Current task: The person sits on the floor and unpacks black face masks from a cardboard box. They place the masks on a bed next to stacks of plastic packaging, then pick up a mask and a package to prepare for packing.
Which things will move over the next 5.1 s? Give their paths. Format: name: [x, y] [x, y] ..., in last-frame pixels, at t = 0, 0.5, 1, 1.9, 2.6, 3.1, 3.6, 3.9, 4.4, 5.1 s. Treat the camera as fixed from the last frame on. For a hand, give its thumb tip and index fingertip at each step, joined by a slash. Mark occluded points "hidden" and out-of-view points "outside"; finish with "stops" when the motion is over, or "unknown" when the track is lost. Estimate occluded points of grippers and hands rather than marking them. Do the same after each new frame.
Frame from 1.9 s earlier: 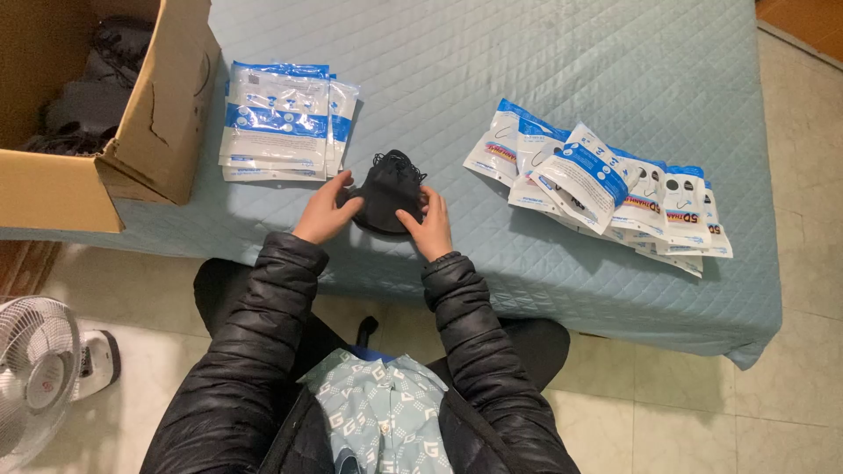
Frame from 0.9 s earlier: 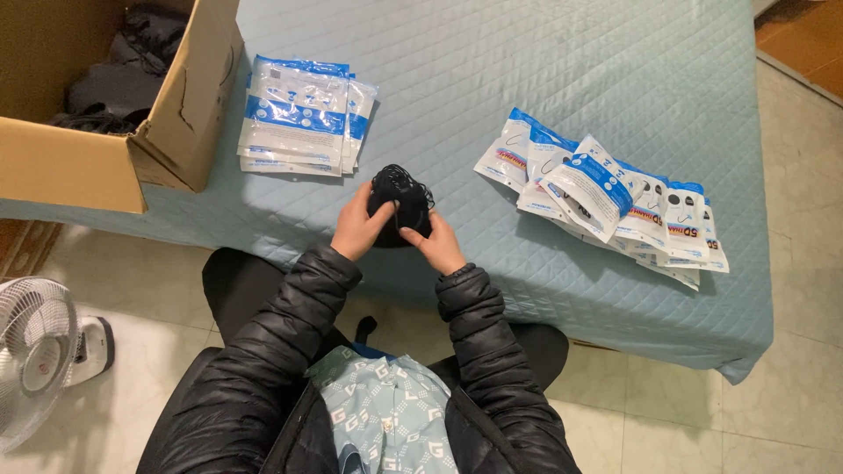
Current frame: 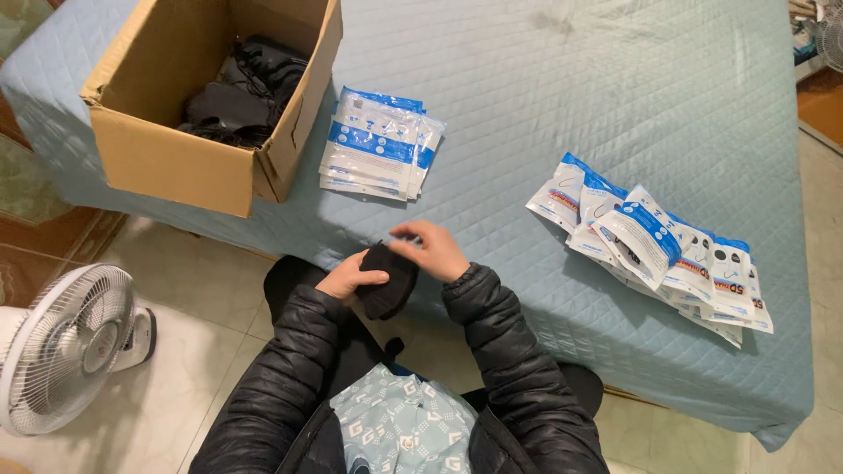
stack of black face masks: [387, 280] [372, 265] [378, 269] [426, 330] [427, 352] hidden hidden hidden hidden hidden
blue and white plastic pouch: [373, 144] [369, 142] [433, 170] [481, 287] [482, 312] [460, 325] [457, 315] [475, 311] [665, 294] [735, 272]
left hand: [390, 278]/[392, 256] [376, 261]/[374, 241] [380, 266]/[378, 245] [440, 330]/[427, 282] [431, 328]/[442, 318] [447, 325]/[445, 307] [430, 314]/[433, 300] [445, 327]/[451, 310] [434, 320]/[444, 309] [394, 292]/[403, 284]
right hand: [390, 243]/[392, 232] [373, 180]/[379, 168] [453, 203]/[451, 198] [451, 314]/[461, 324] [442, 339]/[445, 343] [439, 353]/[442, 356] [443, 329]/[439, 315] [460, 324]/[462, 309] [644, 321]/[648, 309] [751, 303]/[783, 309]

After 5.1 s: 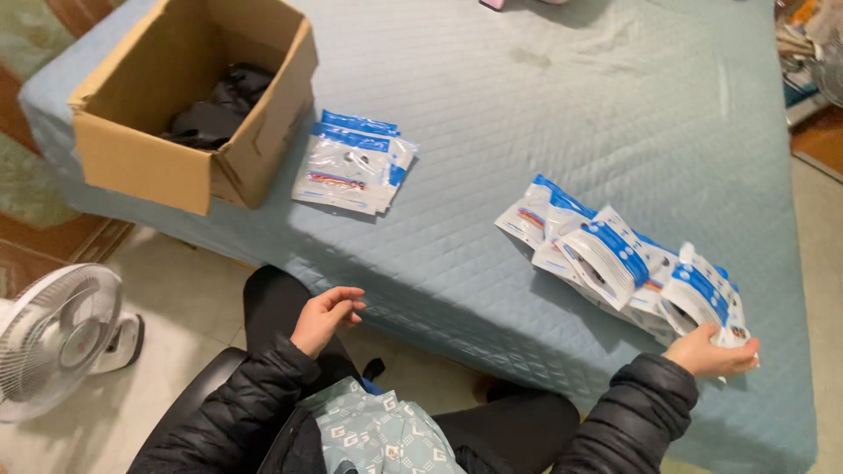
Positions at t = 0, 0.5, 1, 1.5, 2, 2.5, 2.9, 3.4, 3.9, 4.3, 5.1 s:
stack of black face masks: hidden hidden hidden [272, 117] [291, 143] [309, 136] [289, 121] [218, 111] [378, 250] [419, 288] [431, 313]
left hand: [351, 301]/[362, 295] [217, 238]/[233, 222] [164, 97]/[176, 89] [239, 95]/[247, 98] [315, 137]/[299, 133] [324, 143]/[309, 139] [292, 116]/[288, 111] [216, 123]/[226, 109] [364, 256]/[372, 225] [408, 295]/[409, 282] [417, 313]/[424, 295]
right hand: [720, 330]/[752, 336] [391, 224]/[406, 207] [385, 225]/[399, 202] [383, 224]/[397, 201] [387, 226]/[400, 202] [388, 225]/[401, 203] [391, 223]/[404, 202] [409, 230]/[422, 204] [397, 261]/[400, 245] [428, 303]/[437, 279] [441, 318]/[449, 302]

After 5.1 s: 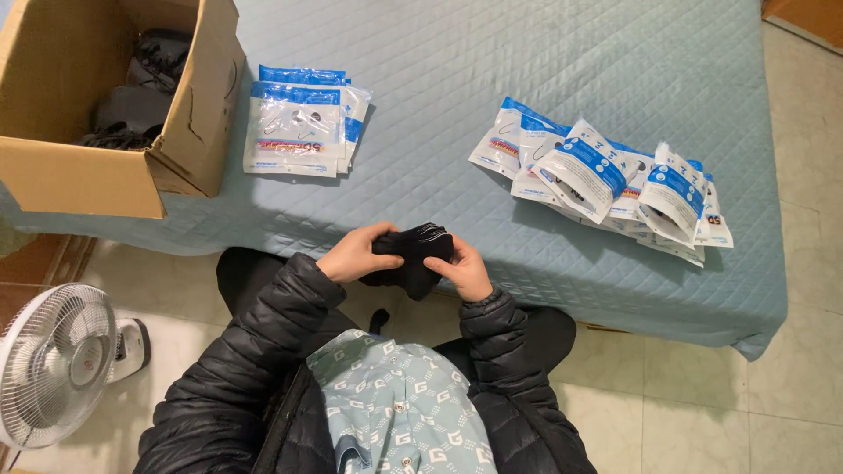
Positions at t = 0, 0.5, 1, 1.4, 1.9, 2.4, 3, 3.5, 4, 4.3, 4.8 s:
stack of black face masks: [414, 257] [417, 295] [458, 217] [457, 215] [457, 206] [455, 209] [455, 209] [459, 204] [468, 202] [461, 204] [458, 206]
black face mask: hidden hidden hidden hidden hidden hidden hidden [454, 186] [401, 186] [405, 181] [406, 175]
left hand: [400, 260]/[404, 240] [422, 274]/[437, 259] [415, 218]/[415, 198] [433, 217]/[427, 192] [429, 224]/[427, 194] [434, 221]/[426, 198] [435, 220]/[425, 202] [424, 209]/[424, 187] [370, 198]/[369, 182] [385, 195]/[380, 180] [437, 218]/[429, 193]
right hand: [425, 259]/[430, 242] [434, 293]/[414, 286] [486, 204]/[455, 201] [479, 203]/[450, 206] [468, 203]/[459, 193] [468, 206]/[463, 192] [470, 205]/[463, 191] [468, 206]/[467, 191] [475, 200]/[464, 193] [465, 205]/[457, 194] [463, 212]/[463, 192]

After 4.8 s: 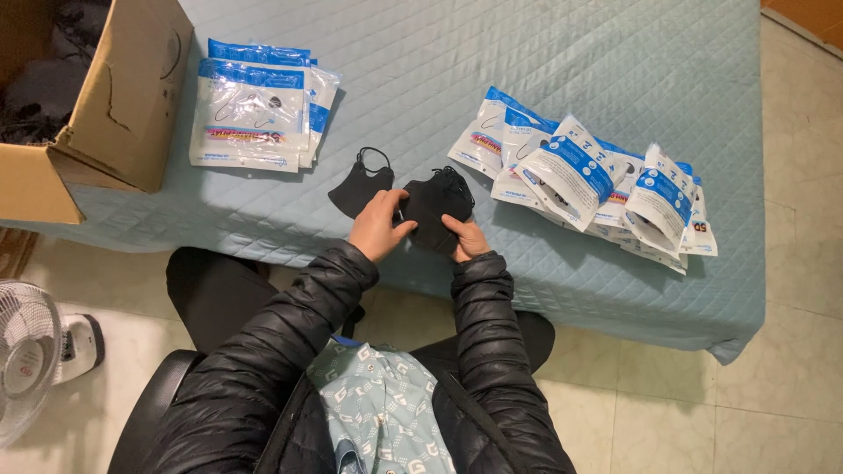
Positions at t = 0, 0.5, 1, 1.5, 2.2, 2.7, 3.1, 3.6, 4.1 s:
black face mask: hidden hidden hidden hidden [433, 197] [361, 152] [366, 184] [361, 183] hidden
left hand: [413, 224]/[405, 196] [410, 222]/[405, 207] [408, 213]/[403, 214] [412, 219]/[406, 222] [425, 221]/[428, 216] [361, 174]/[368, 166] [379, 218]/[377, 209] [405, 212]/[399, 204] [347, 175]/[344, 160]
right hand: [442, 216]/[443, 193] [439, 218]/[443, 194] [440, 216]/[442, 195] [442, 215]/[442, 199] [455, 208]/[441, 201] [463, 206]/[452, 194] [455, 208]/[444, 197] [445, 214]/[446, 194] [457, 208]/[452, 198]

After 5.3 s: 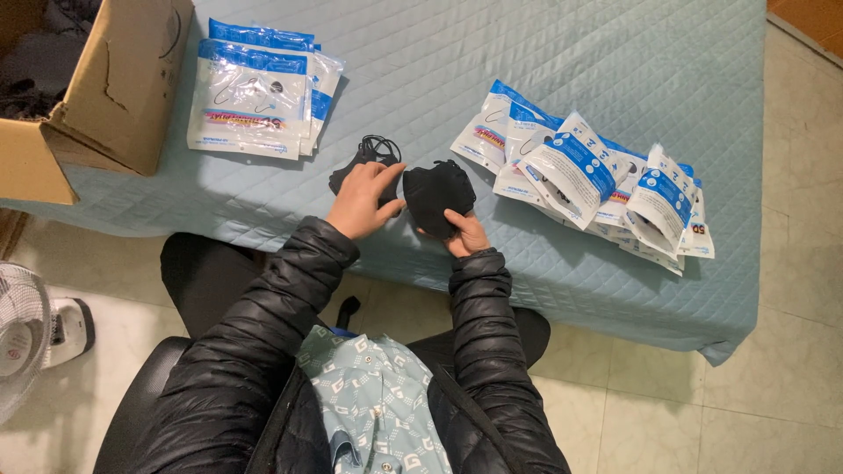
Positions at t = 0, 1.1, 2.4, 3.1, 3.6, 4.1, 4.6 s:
black face mask: hidden [396, 158] [366, 178] [366, 178] [366, 178] [366, 178] hidden
black face mask: hidden hidden hidden hidden hidden [429, 200] [379, 189]
left hand: [403, 203]/[403, 165] [363, 162]/[363, 147] [407, 197]/[403, 185] [411, 211]/[409, 182] [412, 217]/[411, 199] [405, 209]/[407, 180] [350, 191]/[350, 176]
right hand: [443, 211]/[446, 186] [448, 205]/[448, 188] [438, 214]/[447, 189] [440, 217]/[447, 193] [438, 220]/[446, 194] [442, 214]/[450, 194] [456, 216]/[457, 199]

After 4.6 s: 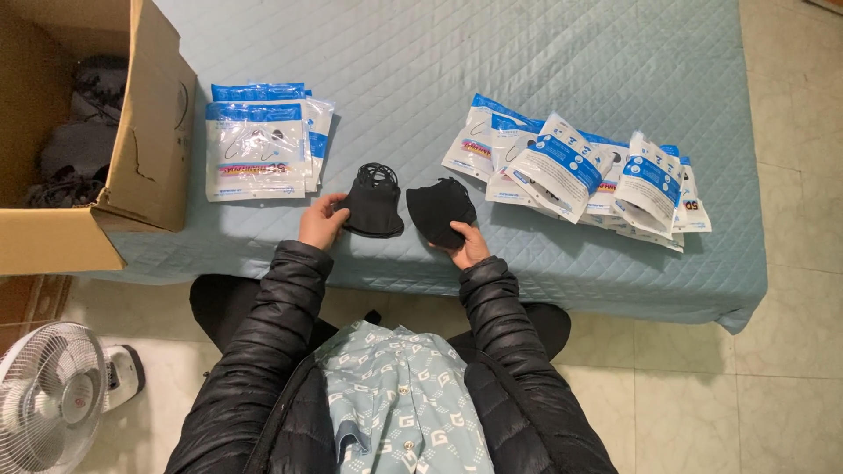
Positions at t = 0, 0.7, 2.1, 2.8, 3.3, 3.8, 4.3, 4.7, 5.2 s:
black face mask: hidden [420, 213] [376, 202] [365, 197] hidden hidden hidden hidden hidden
black face mask: hidden hidden hidden hidden [383, 185] [374, 200] [367, 192] [367, 192] hidden
black face mask: hidden hidden hidden hidden hidden hidden hidden [425, 214] [407, 205]
left hand: [346, 211]/[345, 197] [389, 208]/[385, 189] [359, 197]/[355, 187] [408, 220]/[406, 210] [353, 198]/[351, 188] [343, 213]/[343, 198] [384, 211]/[381, 194] [399, 220]/[397, 204] [378, 206]/[377, 200]

